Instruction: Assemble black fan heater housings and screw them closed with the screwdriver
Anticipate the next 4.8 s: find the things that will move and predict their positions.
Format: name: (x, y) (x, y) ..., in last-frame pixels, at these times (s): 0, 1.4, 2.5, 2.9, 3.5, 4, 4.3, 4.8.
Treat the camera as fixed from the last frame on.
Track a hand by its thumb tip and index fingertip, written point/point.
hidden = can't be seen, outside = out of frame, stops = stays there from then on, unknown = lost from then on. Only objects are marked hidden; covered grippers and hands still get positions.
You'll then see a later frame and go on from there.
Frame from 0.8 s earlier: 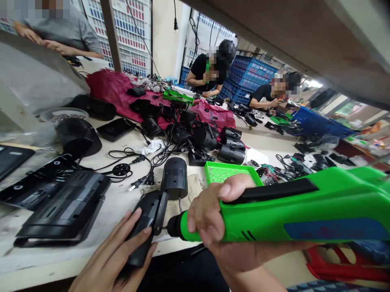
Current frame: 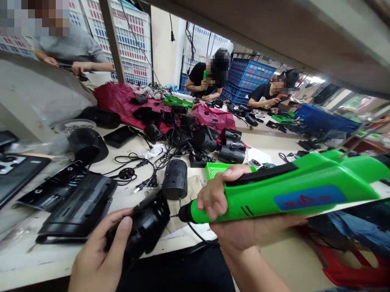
green electric screwdriver: (283, 191) hidden (295, 233) (265, 174) (237, 160) (238, 162) (237, 166) (233, 169)
black curved housing cover: (141, 227) (149, 225) (153, 225) (140, 206) (123, 203) (124, 208) (133, 213) (87, 273)
black U-shaped bracket: (160, 207) (163, 218) (167, 219) (146, 203) (150, 191) stops
left hand: (131, 224)/(131, 208) (158, 245)/(151, 231) (166, 247)/(158, 234) (145, 223)/(140, 218) (103, 209)/(112, 192) (105, 218)/(114, 200) (129, 238)/(132, 220) outside

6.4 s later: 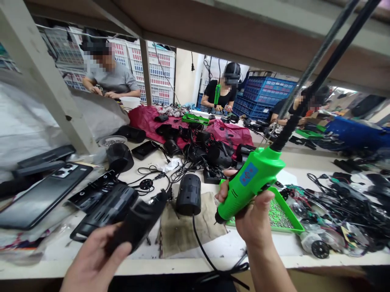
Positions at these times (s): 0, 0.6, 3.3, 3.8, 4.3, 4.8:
green electric screwdriver: (250, 181) (248, 182) (257, 183) (253, 167) (236, 152) (236, 152)
black curved housing cover: (132, 234) (126, 263) hidden hidden hidden hidden
black U-shaped bracket: (165, 202) (165, 202) (165, 202) (179, 204) (200, 206) (224, 186)
right hand: (276, 193)/(227, 174) (274, 196)/(222, 176) (281, 191)/(235, 174) (267, 175)/(230, 163) (192, 211)/(187, 198) (231, 188)/(228, 181)

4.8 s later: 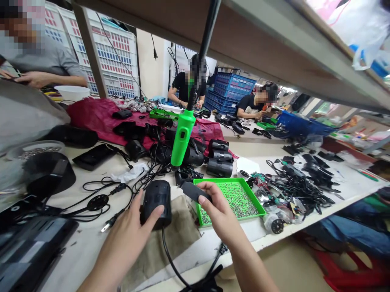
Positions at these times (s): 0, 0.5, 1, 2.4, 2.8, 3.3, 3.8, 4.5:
black U-shaped bracket: (194, 191) (200, 193) (173, 221) (159, 208) (165, 216) (159, 217) (164, 218) (164, 217)
black cylindrical heater housing with cord: (157, 204) (161, 203) (156, 208) hidden (153, 221) (156, 214) (157, 211) (156, 210)
left hand: (157, 204)/(139, 191) (166, 206)/(146, 191) (159, 213)/(146, 196) unknown
right hand: (199, 194)/(197, 186) (206, 199)/(200, 189) (171, 228)/(171, 221) (165, 213)/(155, 206) (164, 221)/(161, 211) (161, 219)/(152, 207) (168, 207)/(165, 197) (169, 207)/(166, 198)

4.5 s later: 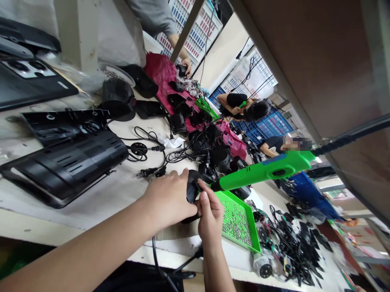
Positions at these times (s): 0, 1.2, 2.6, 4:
green electric screwdriver: (267, 170) (267, 170) (376, 183) (286, 163)
black U-shaped bracket: (199, 199) (194, 202) (195, 207) (196, 207)
black cylindrical heater housing with cord: (192, 187) (188, 189) (184, 189) (183, 191)
left hand: (194, 201)/(188, 178) (193, 192)/(181, 174) (195, 191)/(181, 170) (196, 191)/(184, 171)
right hand: (202, 192)/(196, 182) (201, 204)/(193, 186) outside/(310, 142) (370, 184)/(262, 138)

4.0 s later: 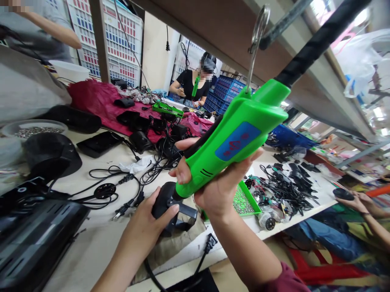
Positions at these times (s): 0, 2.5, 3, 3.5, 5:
green electric screwdriver: (230, 142) (194, 137) (194, 137) (179, 160) (228, 169)
black cylindrical heater housing with cord: (166, 207) hidden hidden hidden (161, 233)
right hand: (264, 147)/(177, 146) (151, 242)/(153, 237) (221, 205)/(229, 188) (181, 174)/(182, 167) (230, 172)/(224, 153)

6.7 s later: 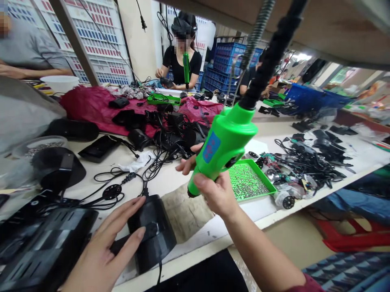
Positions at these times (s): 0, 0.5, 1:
green electric screwdriver: (221, 148) (279, 155) (263, 153)
black U-shaped bracket: (133, 238) (144, 232) (143, 232)
left hand: (139, 227)/(143, 201) (152, 217)/(137, 187) (151, 219)/(137, 189)

